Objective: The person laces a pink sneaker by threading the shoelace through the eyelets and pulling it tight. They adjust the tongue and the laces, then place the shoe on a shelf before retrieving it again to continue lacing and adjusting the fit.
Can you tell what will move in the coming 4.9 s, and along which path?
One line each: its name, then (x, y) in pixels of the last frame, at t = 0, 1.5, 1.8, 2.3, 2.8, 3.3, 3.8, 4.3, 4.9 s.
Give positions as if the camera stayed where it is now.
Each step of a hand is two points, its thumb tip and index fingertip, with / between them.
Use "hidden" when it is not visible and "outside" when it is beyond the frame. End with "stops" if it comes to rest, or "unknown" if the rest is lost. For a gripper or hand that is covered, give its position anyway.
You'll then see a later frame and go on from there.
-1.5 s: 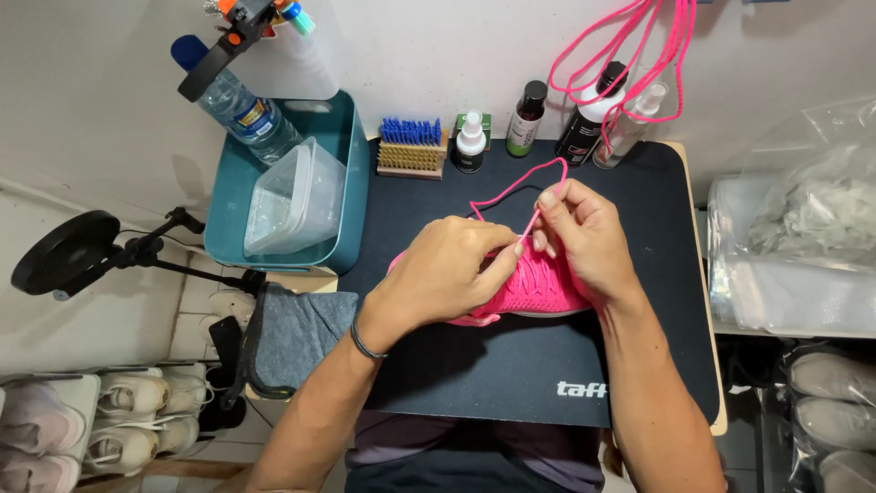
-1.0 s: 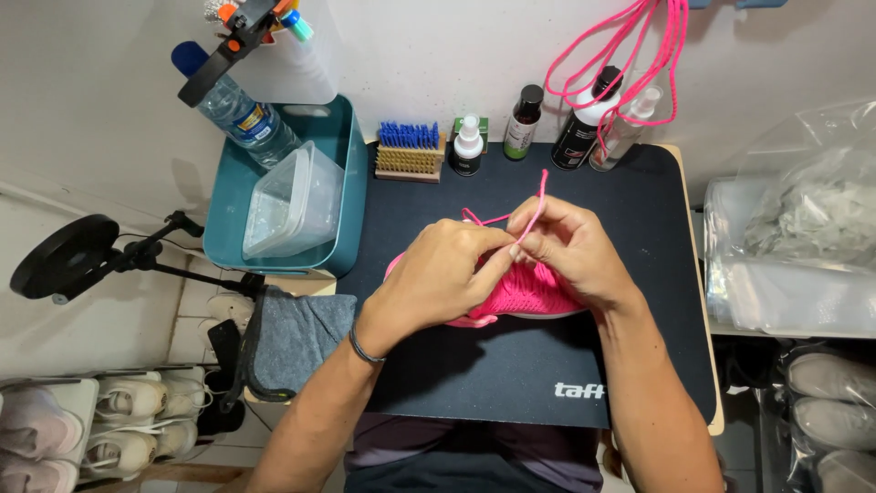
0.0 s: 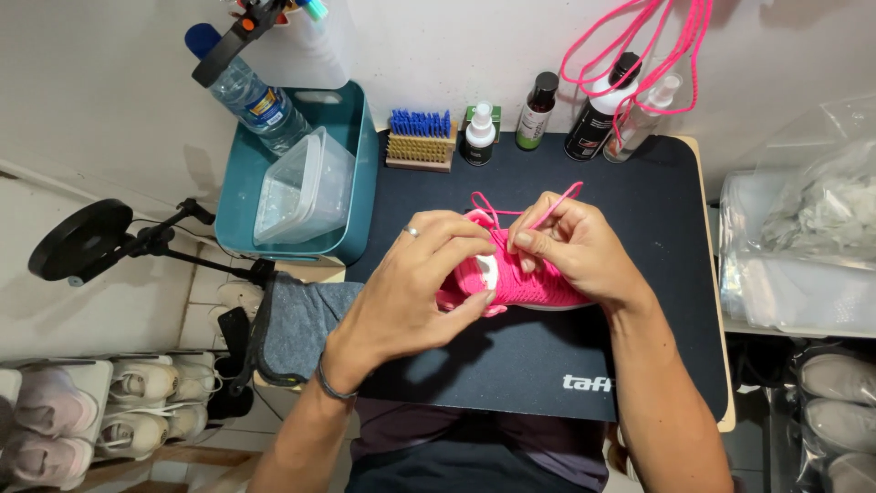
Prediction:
pink shoelace: (527, 230) (521, 259) (522, 260) (520, 264) (518, 269) (510, 278) (512, 287) (520, 299) (521, 305)
left hand: (492, 292)/(497, 250) (496, 313)/(489, 309) (495, 315)/(487, 311) (493, 320)/(489, 313) (494, 322)/(504, 323) (501, 344)/(490, 340) (499, 351)/(508, 328) (510, 359)/(505, 350) (489, 324)/(495, 326)
right hand: (511, 235)/(518, 239) (488, 291)/(495, 291) (492, 290)/(501, 291) (493, 300)/(498, 311) (498, 304)/(492, 318) (506, 316)/(496, 307) (512, 327)/(510, 336) (505, 320)/(506, 331) (538, 333)/(545, 350)

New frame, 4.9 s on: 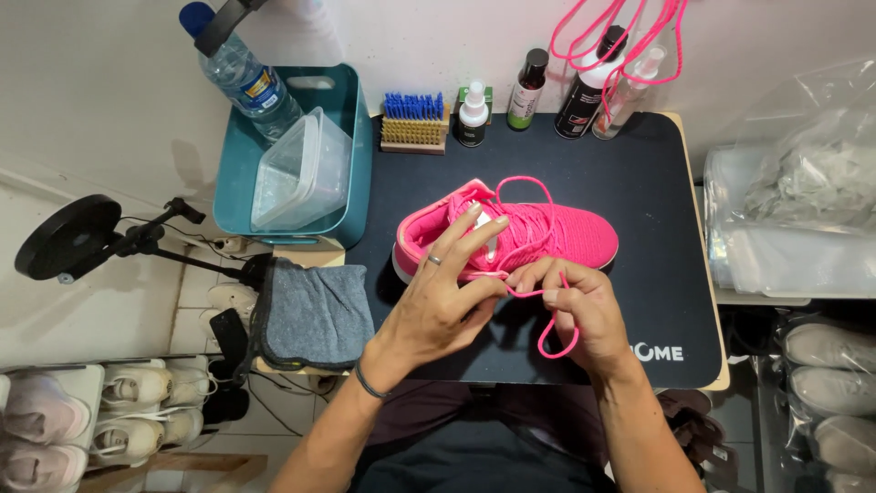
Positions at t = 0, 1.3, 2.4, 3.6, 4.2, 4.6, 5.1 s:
pink sneaker: (509, 238) (517, 230) (511, 230) (509, 234) (513, 233) (531, 228) (530, 230)
pink shoelace: (527, 267) (520, 274) (520, 252) (514, 294) (513, 293) (535, 262) (538, 256)
left hand: (497, 286)/(504, 287) (499, 283)/(506, 227) (461, 244)/(457, 248) (465, 215)/(465, 194) (468, 228)/(468, 192) (515, 269)/(518, 254) (510, 289)/(507, 265)
right hand: (545, 294)/(552, 310) (518, 289)/(521, 279) (513, 279)/(541, 259) (524, 236)/(529, 234) (502, 257)/(513, 233) (562, 263)/(553, 256) (542, 281)/(550, 286)

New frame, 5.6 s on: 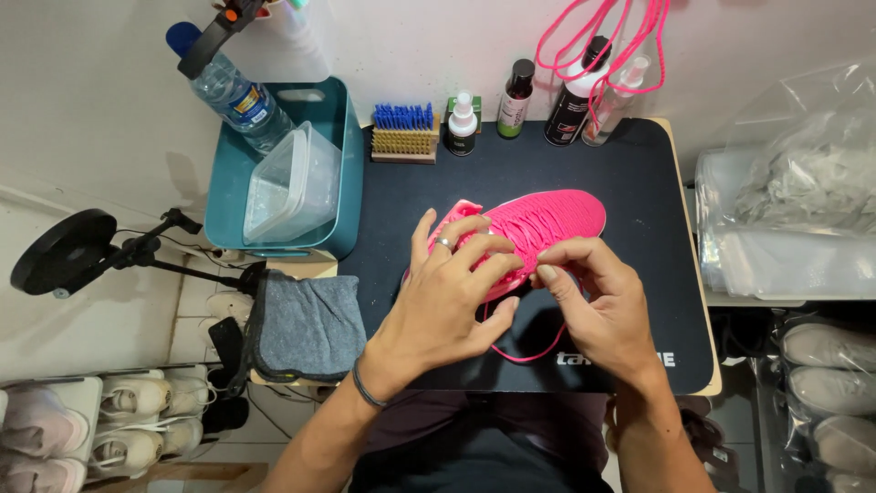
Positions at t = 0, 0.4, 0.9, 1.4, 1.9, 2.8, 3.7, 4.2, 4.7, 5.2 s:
pink sneaker: (512, 240) (516, 240) (524, 236) (528, 225) (532, 210) (531, 209) (528, 225) stops
pink shoelace: (528, 260) (529, 247) (529, 243) (526, 231) (530, 220) (526, 216) (536, 274) (523, 286) (521, 284) (524, 273)
left hand: (512, 300)/(520, 268) (521, 273)/(515, 274) (521, 251)/(515, 258) (511, 225)/(511, 234) (516, 222)/(512, 230) (523, 225)/(519, 230) (524, 287)/(522, 269) (500, 290)/(510, 283) (500, 284)/(501, 279) (502, 283)/(503, 278)
right hand: (542, 269)/(539, 261) (548, 232)/(555, 231) (520, 275)/(523, 280) (528, 275)/(539, 293) (543, 252)/(542, 279) (529, 250)/(526, 253) (560, 254)/(556, 255) (517, 298)/(523, 308) (515, 296)/(521, 309) (516, 298)/(517, 297)

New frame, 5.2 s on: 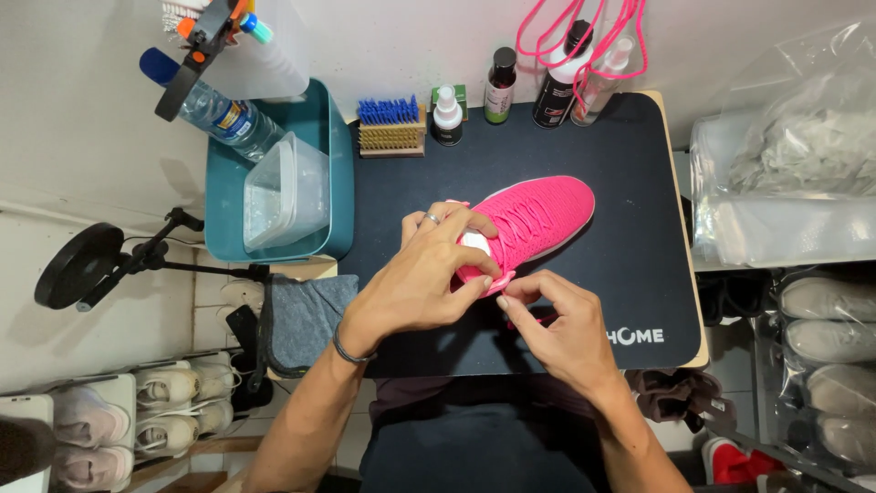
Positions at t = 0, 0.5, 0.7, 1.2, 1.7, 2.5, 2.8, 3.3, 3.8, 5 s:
pink sneaker: (509, 233) (506, 231) (504, 231) (492, 230) (492, 228) (486, 234) (483, 235) (483, 238) (485, 238) (489, 225)
pink shoelace: (508, 278) (507, 258) (502, 255) (500, 223) (472, 236) (490, 224) (480, 235) (455, 248) (441, 229) (495, 200)
left hand: (488, 289)/(489, 282) (494, 273)/(481, 275) (485, 240)/(479, 250) (497, 267)/(478, 260) (451, 213)/(459, 229) (474, 259)/(472, 237) (460, 264)/(462, 255) (427, 278)/(435, 268) (436, 266)/(442, 255) (469, 253)/(461, 225)
right hand: (503, 300)/(504, 299) (501, 285)/(502, 264) (495, 285)/(494, 275) (504, 202)/(501, 202) (480, 270)/(481, 260) (511, 209)/(509, 206) (500, 225)/(499, 219) (485, 248)/(472, 224) (464, 274)/(477, 223) (515, 229)/(511, 208)

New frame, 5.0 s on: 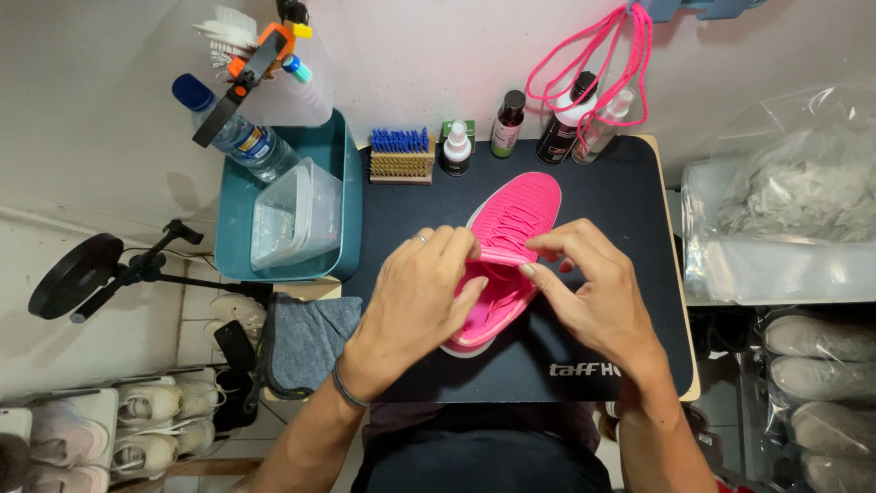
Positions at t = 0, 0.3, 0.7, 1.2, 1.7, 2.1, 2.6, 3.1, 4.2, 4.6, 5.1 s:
left hand: (480, 283)/(475, 256) (477, 257)/(481, 248) (489, 285)/(489, 271) (463, 293)/(484, 256) (472, 301)/(477, 277) (530, 326)/(528, 311) (527, 323)/(524, 303) (519, 334)/(524, 321) (473, 283)/(471, 270) (483, 287)/(470, 262) (471, 292)/(495, 267)
right hand: (527, 263)/(524, 244) (500, 331)/(496, 303) (514, 336)/(508, 311) (505, 314)/(517, 316) (563, 317)/(551, 310) (545, 291)/(549, 266) (555, 293)/(549, 273) (549, 289)/(547, 270) (561, 287)/(558, 288) (545, 296)/(556, 264) (540, 305)/(538, 282)

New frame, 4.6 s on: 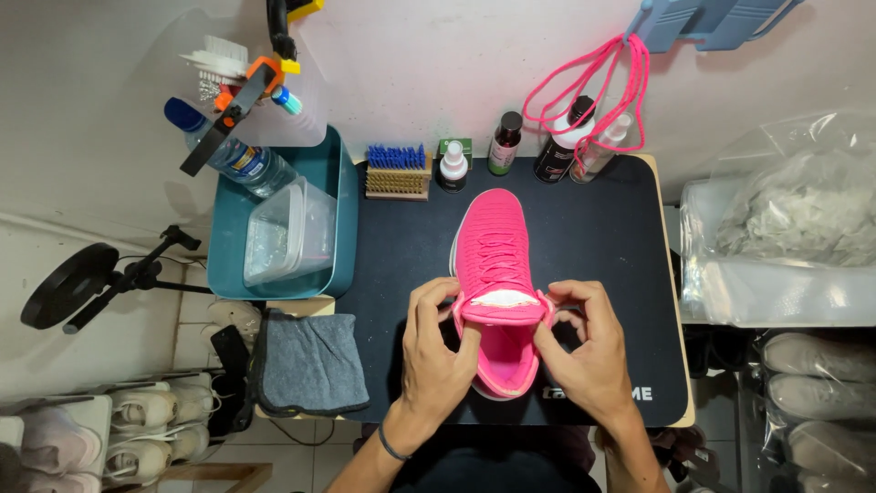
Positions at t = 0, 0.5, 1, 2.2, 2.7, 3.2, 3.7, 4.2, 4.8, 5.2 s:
pink sneaker: (498, 289) (498, 288) (498, 288) (495, 291) (499, 297) (505, 295) (527, 294) (531, 298) (528, 284) (526, 282)
left hand: (474, 313)/(461, 288) (462, 317)/(486, 293) (465, 316)/(489, 295) (450, 282)/(454, 253) (460, 299)/(452, 254) (460, 294)/(458, 253) (475, 276)/(493, 249) (524, 332)/(500, 272) (512, 313)/(487, 260) (505, 323)/(494, 271)
right hand: (537, 322)/(549, 290) (531, 332)/(530, 310) (533, 324)/(540, 310) (536, 281)/(527, 248) (539, 296)/(532, 246) (544, 293)/(538, 249) (582, 286)/(562, 255) (593, 298)/(561, 269) (600, 283)/(559, 253) (566, 318)/(551, 295)

